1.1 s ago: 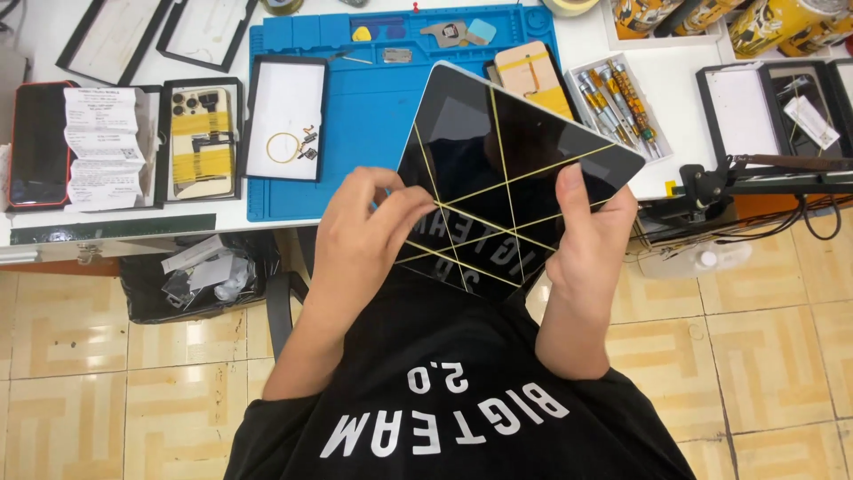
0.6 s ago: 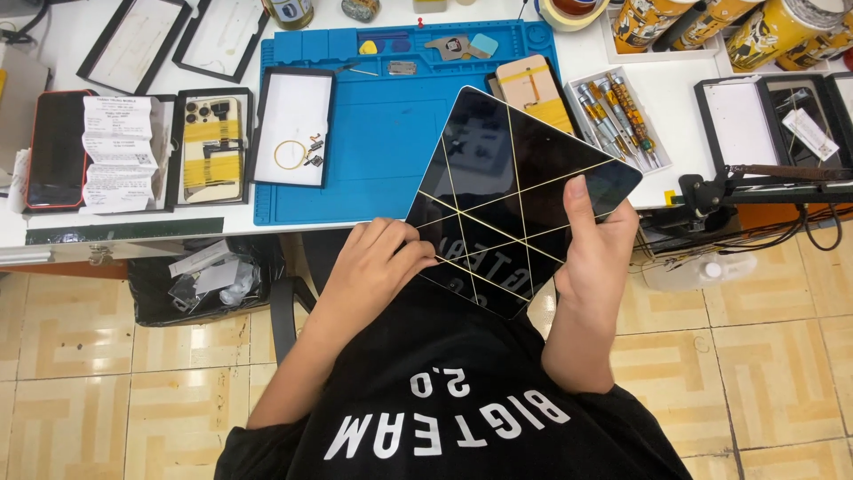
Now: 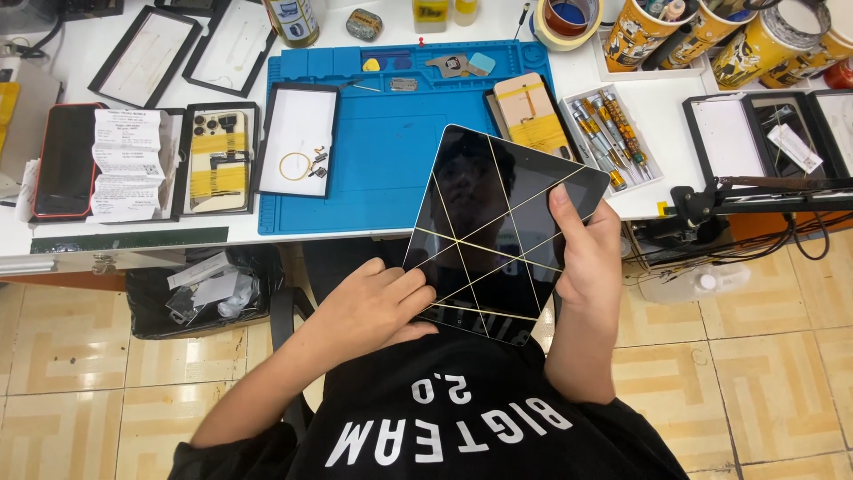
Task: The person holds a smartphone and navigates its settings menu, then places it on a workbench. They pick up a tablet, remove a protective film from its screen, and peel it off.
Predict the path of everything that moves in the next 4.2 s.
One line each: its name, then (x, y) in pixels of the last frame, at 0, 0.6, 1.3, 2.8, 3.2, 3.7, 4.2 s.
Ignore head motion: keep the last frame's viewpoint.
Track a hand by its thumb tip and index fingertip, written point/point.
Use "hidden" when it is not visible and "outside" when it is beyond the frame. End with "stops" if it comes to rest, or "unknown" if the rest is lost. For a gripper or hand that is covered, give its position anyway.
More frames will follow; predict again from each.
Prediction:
black tablet: (496, 233) (506, 226) (543, 208) (545, 264) (503, 269) (482, 294) (481, 299)
yellow rubber band: (482, 312) (479, 312) (447, 319) hidden hidden (534, 162) (534, 162)
yellow rubber band: (486, 249) (496, 241) (534, 222) (535, 279) (523, 295) (500, 317) (484, 336)
left hand: (432, 324)/(426, 298) (425, 307)/(414, 306) (464, 325)/(460, 327) (505, 129)/(511, 111) (478, 294)/(477, 278) (458, 321)/(449, 320) (422, 383)/(425, 344)
right hand: (559, 178)/(554, 180) (573, 177)/(567, 178) (627, 179)/(617, 184) (604, 220)/(599, 221) (540, 234)/(540, 236) (505, 251)/(507, 242) (518, 250)/(517, 245)

